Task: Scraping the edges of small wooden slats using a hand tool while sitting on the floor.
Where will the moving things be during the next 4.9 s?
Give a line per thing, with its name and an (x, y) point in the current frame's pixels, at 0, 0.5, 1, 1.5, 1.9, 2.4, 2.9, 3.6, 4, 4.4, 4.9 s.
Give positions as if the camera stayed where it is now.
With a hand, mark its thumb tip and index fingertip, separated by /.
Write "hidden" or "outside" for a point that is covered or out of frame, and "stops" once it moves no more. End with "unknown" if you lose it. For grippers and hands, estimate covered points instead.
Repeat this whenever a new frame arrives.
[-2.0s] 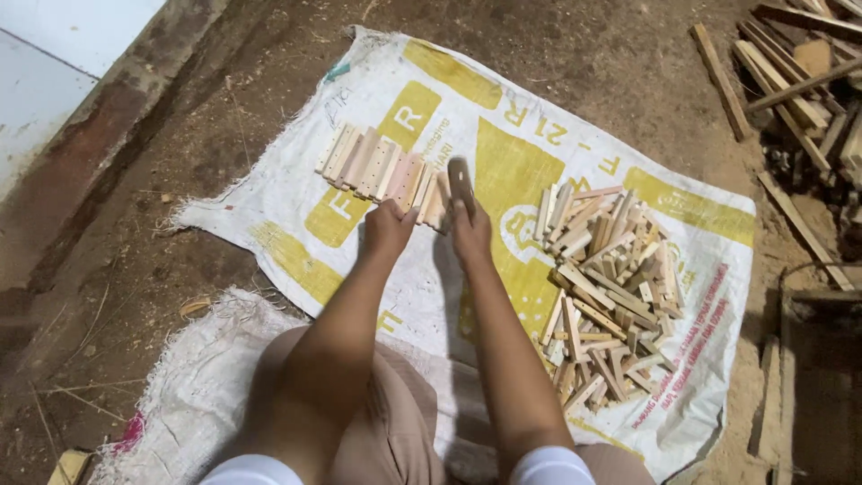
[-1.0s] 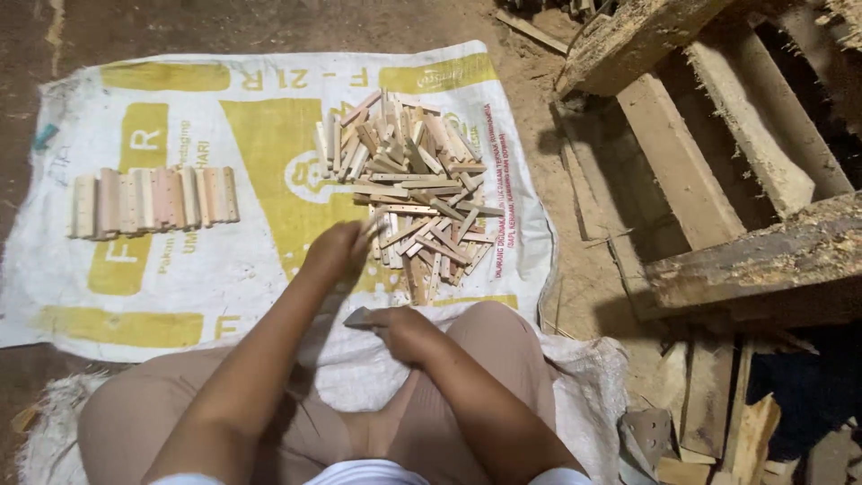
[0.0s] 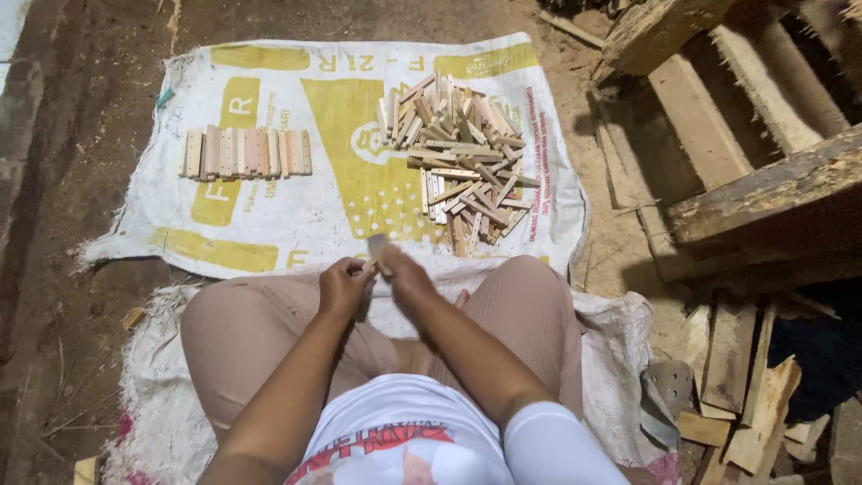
flat grey sanding tool: (381, 252) (390, 254) (365, 267) (377, 252) (389, 245) (368, 253) (367, 250) (393, 241) (374, 248) (388, 247) (375, 247)
left hand: (372, 273)/(367, 268) (368, 277)/(363, 273) (361, 278)/(363, 276) (364, 277)/(359, 270) (358, 271)/(358, 268) (359, 274)/(357, 271) (360, 272)/(357, 272) (366, 264)/(353, 247) (366, 267)/(335, 236) stops
right hand: (375, 249)/(375, 256) (392, 275)/(391, 255) (374, 297)/(368, 265) (386, 269)/(380, 253) (396, 260)/(388, 238) (379, 251)/(377, 249) (378, 271)/(366, 264) (397, 249)/(392, 243) (376, 259)/(373, 260) (387, 247)/(386, 252) (377, 254)/(369, 272)

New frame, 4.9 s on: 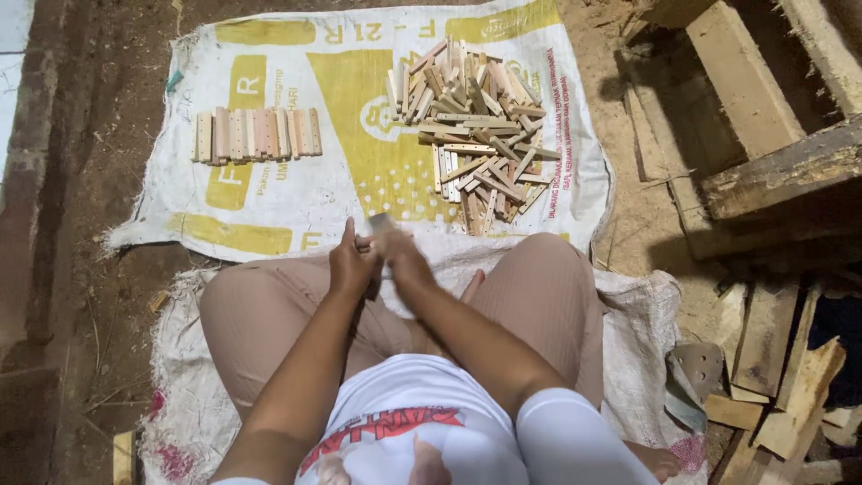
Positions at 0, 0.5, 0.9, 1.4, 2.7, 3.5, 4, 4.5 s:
flat grey sanding tool: (381, 229) (402, 227) (399, 226) (373, 240) (388, 233) (400, 226) (369, 231) (386, 229)
small pale wooden slat: (372, 242) (381, 241) (382, 242) (394, 241) (380, 242) (384, 235) (388, 238) (379, 247)
left hand: (376, 251)/(349, 217) (381, 248)/(359, 226) (382, 254)/(346, 218) (372, 252)/(351, 219) (393, 244)/(385, 239) (380, 240)/(379, 236) (379, 254)/(379, 246) (380, 254)/(376, 248)
right hand: (383, 236)/(378, 255) (414, 246)/(406, 225) (406, 231)/(401, 228) (378, 269)/(376, 239) (398, 260)/(392, 240) (410, 248)/(396, 228) (382, 239)/(368, 243) (387, 229)/(382, 235)

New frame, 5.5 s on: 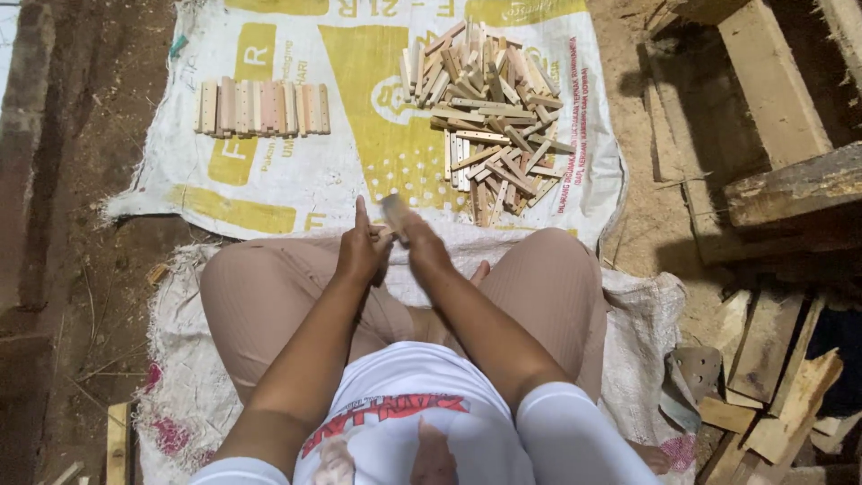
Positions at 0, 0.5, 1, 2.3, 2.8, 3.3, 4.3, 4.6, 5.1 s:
flat grey sanding tool: (395, 214) (411, 209) (386, 226) (423, 209) (395, 226) (385, 153) (411, 186) (420, 216) (432, 209)
small pale wooden slat: (384, 233) (393, 231) (407, 228) (402, 226) (408, 228) (355, 157) (319, 112) stops
small pale wooden slat: hidden hidden hidden hidden hidden hidden hidden (443, 123) (391, 188)
left hand: (390, 239)/(357, 198) (388, 234)/(368, 223) (387, 240)/(362, 200) (395, 237)/(368, 196) (392, 241)/(371, 201) (354, 181)/(348, 178) (352, 135)/(345, 127) (422, 125)/(427, 112) (379, 197)/(376, 191)
right hand: (404, 224)/(395, 235) (427, 232)/(417, 215) (394, 252)/(390, 224) (419, 216)/(413, 217) (384, 256)/(380, 244) (386, 165)/(389, 159) (409, 200)/(406, 184) (424, 214)/(433, 215) (436, 222)/(416, 203)

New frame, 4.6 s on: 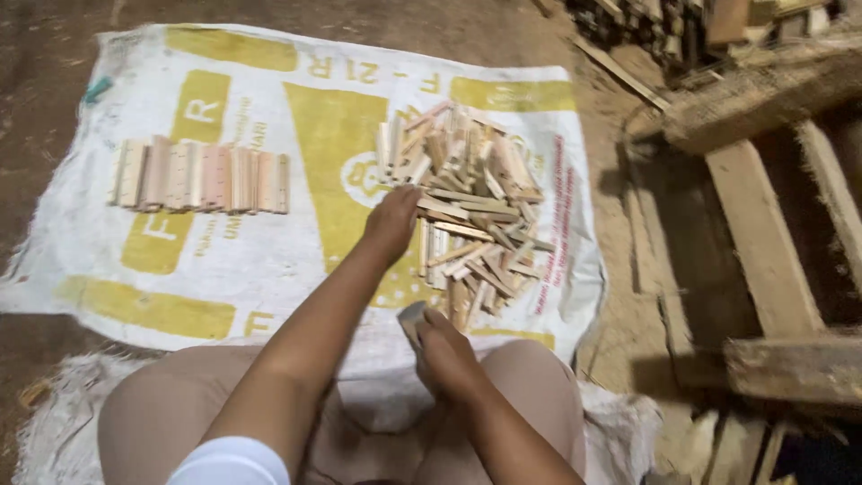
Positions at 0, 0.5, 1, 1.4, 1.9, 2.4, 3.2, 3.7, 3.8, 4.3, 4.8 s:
flat grey sanding tool: (415, 322) (435, 323) (387, 376) (377, 362) (398, 340) (412, 356) (369, 343) (409, 342) (411, 337) (390, 345) (408, 349)
small pale wooden slat: (439, 206) (379, 285) (389, 338) (389, 339) (376, 343) (378, 340) (385, 335) (373, 327) (367, 321) (365, 335) (374, 338)
left hand: (415, 206)/(421, 190) (365, 297)/(361, 287) (373, 356)/(367, 352) (366, 351)/(358, 352) (377, 352)/(356, 348) (369, 350)/(356, 340) (369, 345)/(355, 336) (369, 339)/(350, 324) (372, 336)/(349, 319) (371, 347)/(348, 316) (367, 347)/(352, 314)
right hand: (424, 327)/(427, 316) (440, 339)/(416, 316) (394, 392)/(378, 362) (387, 398)/(377, 362) (393, 343)/(399, 330) (404, 353)/(402, 334) (376, 378)/(365, 342) (399, 342)/(402, 318) (427, 375)/(411, 330) (396, 378)/(380, 340) (403, 337)/(398, 334)

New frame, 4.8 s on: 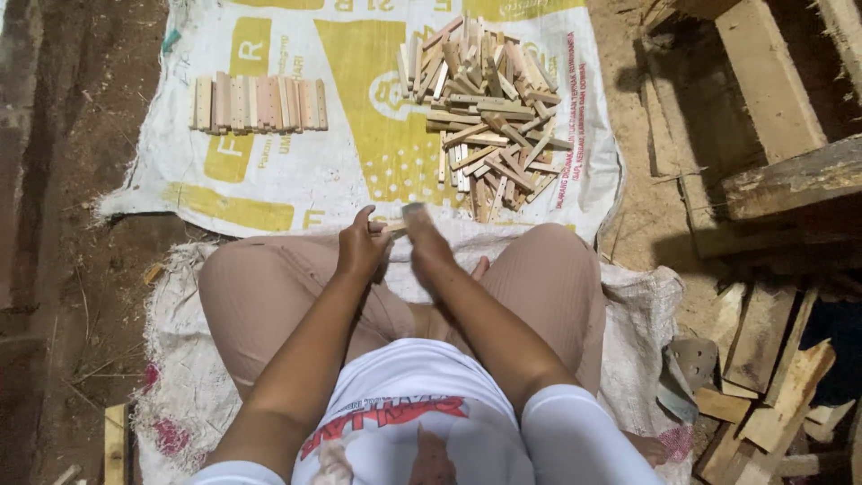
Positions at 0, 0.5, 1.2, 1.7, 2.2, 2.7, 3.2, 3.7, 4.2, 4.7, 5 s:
flat grey sanding tool: (415, 220) (388, 224) (418, 219) (414, 222) (382, 226) (416, 217) (414, 221) (418, 224) (400, 220) (381, 221) (381, 231)
left hand: (387, 235)/(373, 207) (383, 234)/(376, 210) (390, 233)/(380, 221) (386, 238)/(369, 208) (389, 237)/(376, 207) (393, 234)/(379, 211) (401, 223)/(387, 217) (392, 224)/(384, 221) (392, 238)/(382, 235) (385, 238)/(382, 240) (384, 237)/(379, 238)
right hand: (406, 199)/(410, 215) (395, 240)/(388, 220) (434, 251)/(418, 216) (424, 255)/(410, 218) (392, 253)/(381, 225) (431, 249)/(418, 214) (416, 229)/(412, 210) (429, 244)/(417, 215) (399, 225)/(401, 217) (387, 248)/(381, 226) (389, 258)/(381, 220)

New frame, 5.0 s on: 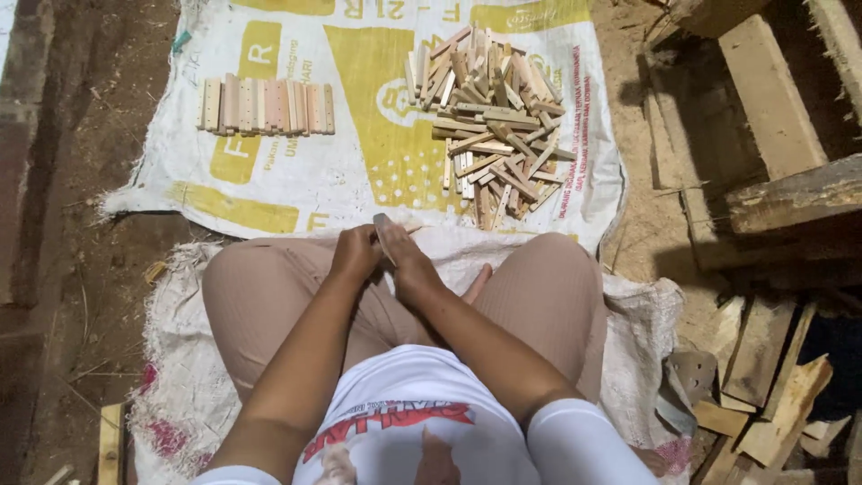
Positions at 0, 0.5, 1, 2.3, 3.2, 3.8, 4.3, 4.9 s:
flat grey sanding tool: (384, 234) (410, 222) (415, 223) (417, 219) (388, 226) (423, 216) (369, 139) (297, 92)
small pale wooden slat: (401, 232) (390, 230) (393, 229) (393, 229) (408, 225) (401, 233) (350, 158) (295, 116)
left hand: (386, 241)/(382, 242) (387, 242)/(378, 236) (392, 239)/(376, 218) (390, 239)/(376, 222) (389, 237)/(379, 211) (391, 241)/(385, 234) (351, 176)/(342, 178) (307, 135)/(298, 147)
right hand: (392, 262)/(384, 224) (412, 235)/(409, 219) (427, 260)/(417, 221) (437, 255)/(423, 214) (395, 253)/(381, 233) (420, 215)/(419, 207) (373, 150)/(381, 132) (306, 107)/(302, 92)

